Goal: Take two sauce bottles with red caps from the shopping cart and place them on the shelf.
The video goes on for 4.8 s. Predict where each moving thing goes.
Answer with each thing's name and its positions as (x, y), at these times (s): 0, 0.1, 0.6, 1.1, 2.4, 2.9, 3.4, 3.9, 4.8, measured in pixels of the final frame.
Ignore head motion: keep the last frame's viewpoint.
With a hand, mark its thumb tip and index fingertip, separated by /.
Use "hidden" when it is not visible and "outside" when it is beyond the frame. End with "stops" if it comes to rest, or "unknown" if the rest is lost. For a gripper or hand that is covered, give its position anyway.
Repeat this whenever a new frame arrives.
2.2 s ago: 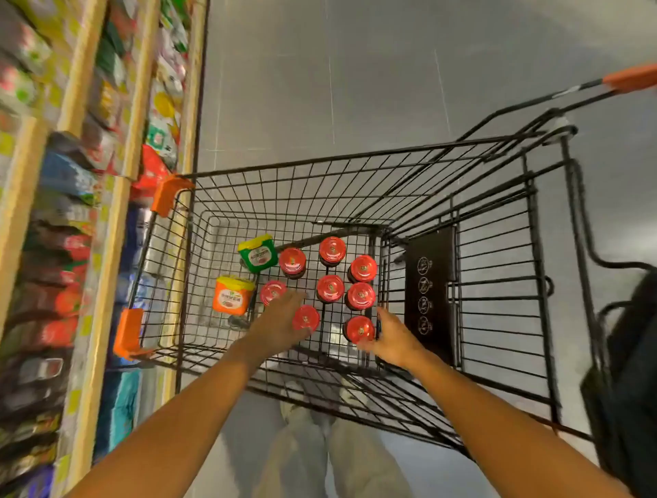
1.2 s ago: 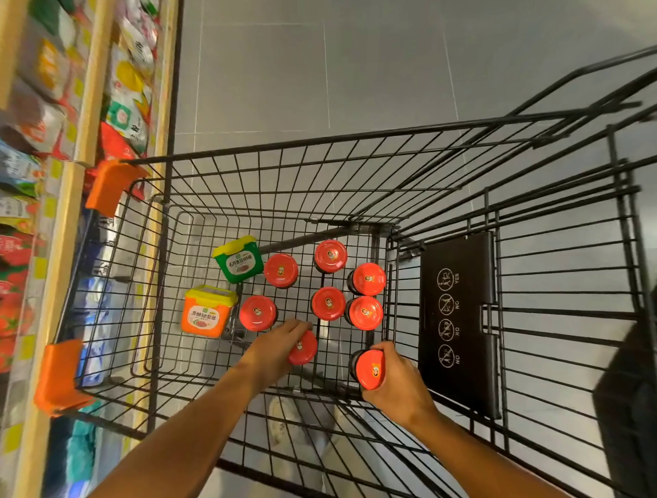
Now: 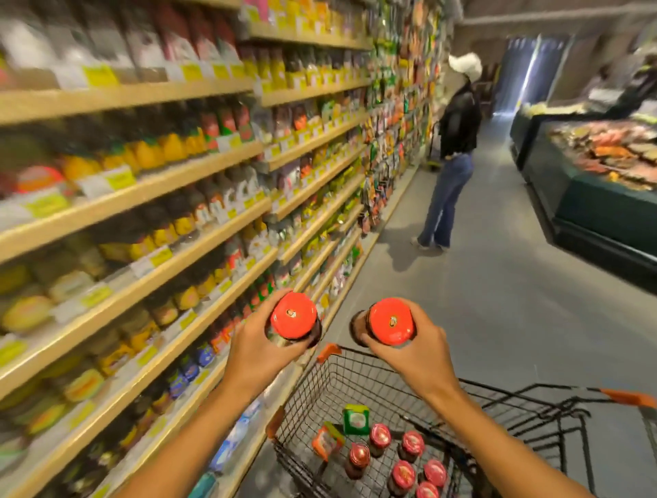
red-capped sauce jar: (295, 319) (256, 322) outside hidden hidden hidden hidden hidden hidden
red-capped sauce jar: (384, 323) (354, 321) (56, 391) outside hidden hidden hidden hidden hidden
left hand: (323, 340)/(298, 292) (283, 343)/(259, 291) outside unknown
right hand: (361, 339)/(383, 308) (329, 340)/(352, 305) outside/(63, 361) unknown

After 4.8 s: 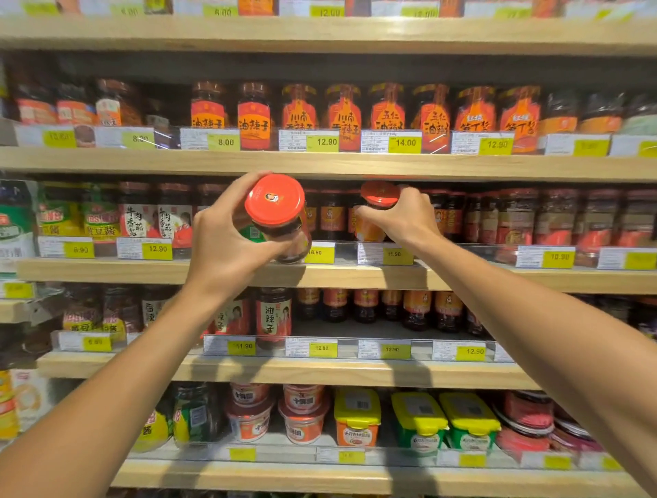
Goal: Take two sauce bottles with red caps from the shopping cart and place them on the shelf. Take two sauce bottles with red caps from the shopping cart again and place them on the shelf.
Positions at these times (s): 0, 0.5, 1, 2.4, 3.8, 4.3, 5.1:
red-capped sauce jar: (278, 213) (286, 192) (302, 200) (320, 210) hidden hidden hidden
left hand: (304, 239)/(268, 173) (312, 208)/(272, 157) (327, 220)/(290, 172) (327, 228)/(306, 223) outside unknown
right hand: (356, 207)/(384, 219) (347, 194)/(386, 195) (353, 208)/(382, 217) (367, 218)/(387, 219) outside unknown

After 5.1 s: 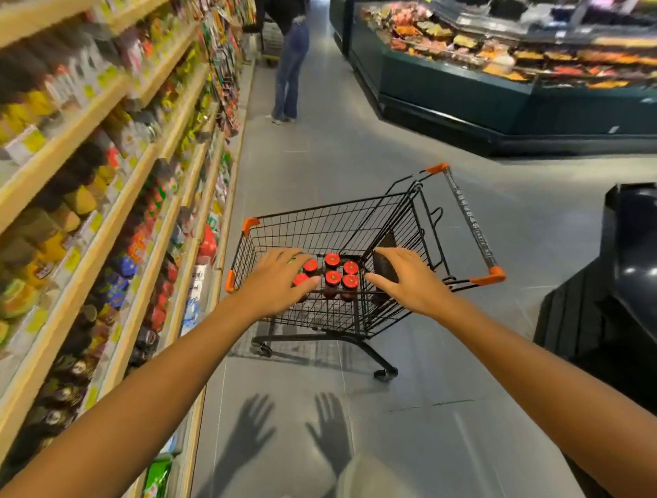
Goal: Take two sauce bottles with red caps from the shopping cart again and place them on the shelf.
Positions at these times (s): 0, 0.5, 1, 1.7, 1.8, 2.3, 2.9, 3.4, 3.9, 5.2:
red-capped sauce jar: (333, 281) (333, 281) (333, 281) (333, 281) (333, 281) (333, 282) (330, 258) (292, 185) (182, 173) hidden
red-capped sauce jar: (350, 284) (350, 284) (350, 284) (350, 283) (351, 284) (356, 282) (358, 258) (332, 183) (254, 137) outside
left hand: (320, 277)/(310, 256) (338, 240)/(327, 237) (336, 262)/(330, 248) (327, 287)/(326, 268) (329, 287)/(327, 267) (334, 293)/(331, 275) (336, 267)/(331, 254) (304, 198)/(291, 180) (210, 183)/(170, 162) unknown
right hand: (367, 274)/(378, 246) (362, 247)/(371, 235) (355, 273)/(367, 265) (341, 290)/(351, 280) (342, 291)/(352, 280) (347, 289)/(357, 278) (350, 267)/(358, 255) (326, 194)/(330, 182) (246, 156)/(245, 131) outside

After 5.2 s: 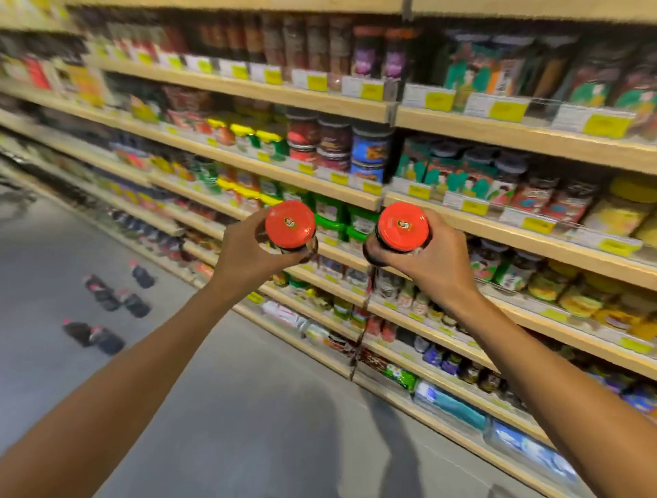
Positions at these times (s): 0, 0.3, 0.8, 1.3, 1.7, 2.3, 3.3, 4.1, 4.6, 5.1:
red-capped sauce jar: (291, 229) (184, 222) (105, 198) (129, 151) (130, 128) (119, 71) outside outside outside outside
red-capped sauce jar: (398, 232) (294, 213) (202, 190) (193, 153) (182, 129) (142, 73) outside outside outside outside
left hand: (309, 252)/(288, 208) (208, 242)/(184, 203) (125, 215)/(102, 182) (139, 164)/(126, 139) (136, 137)/(127, 115) (108, 76)/(110, 57) outside outside outside outside
right hand: (373, 248)/(399, 209) (268, 229)/(293, 190) (172, 201)/(199, 167) (172, 160)/(192, 137) (159, 135)/(182, 114) (114, 73)/(140, 56) outside outside outside outside

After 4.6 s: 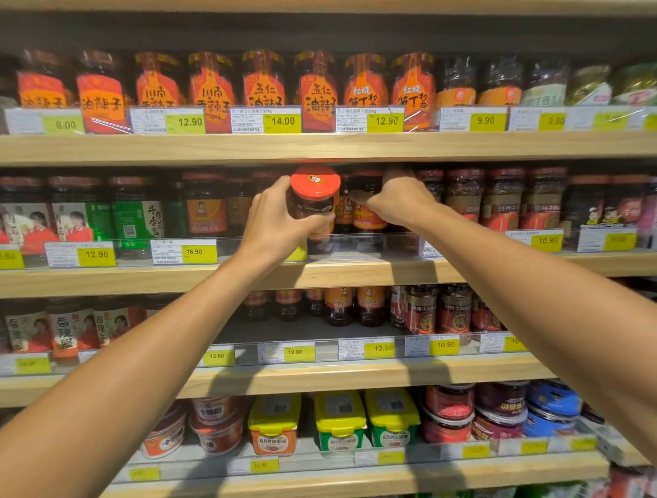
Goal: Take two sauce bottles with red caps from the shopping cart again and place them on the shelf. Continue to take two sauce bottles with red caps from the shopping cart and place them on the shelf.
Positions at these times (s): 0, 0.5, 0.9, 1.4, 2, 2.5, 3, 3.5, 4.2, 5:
red-capped sauce jar: (314, 203) (320, 206) (325, 207) (328, 203) (328, 203) (328, 203) hidden hidden hidden hidden
left hand: (335, 215)/(310, 194) (335, 195)/(301, 201) (334, 200)/(311, 214) (291, 271)/(279, 220) (367, 478)/(376, 389) outside unknown
right hand: (355, 193)/(383, 211) (356, 216)/(385, 211) (373, 224)/(404, 181) (390, 255)/(410, 206) (496, 476)/(506, 391) outside unknown

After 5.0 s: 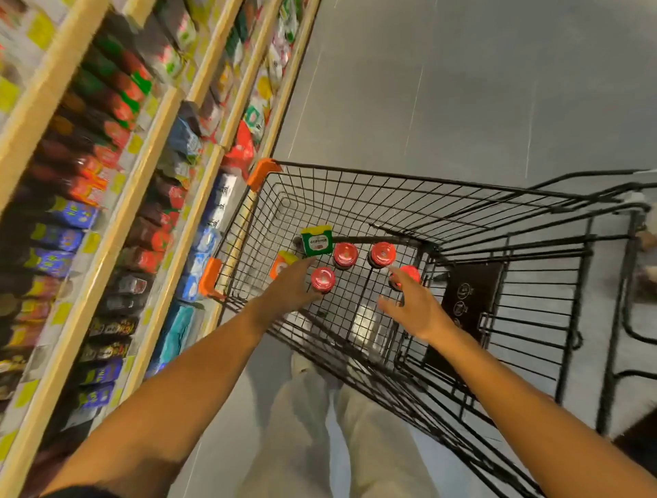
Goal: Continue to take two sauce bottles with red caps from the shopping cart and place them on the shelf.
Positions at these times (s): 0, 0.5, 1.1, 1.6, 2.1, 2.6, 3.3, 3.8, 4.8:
red-capped sauce jar: (322, 279) (322, 279) (322, 277) (297, 261) (279, 253) (226, 217) outside hidden hidden
red-capped sauce jar: (345, 256) (345, 256) (345, 256) (345, 256) (348, 260) (337, 213) (204, 224) outside hidden
left hand: (323, 297)/(313, 259) (319, 307)/(319, 267) (329, 292)/(326, 269) (305, 281)/(299, 246) (291, 272)/(279, 239) (251, 246)/(227, 195) outside unknown
right hand: (375, 300)/(390, 264) (356, 298)/(367, 273) (349, 285)/(361, 265) (331, 278)/(352, 253) (330, 268)/(351, 255) (304, 234)/(340, 202) (156, 295)/(173, 208) outside unknown

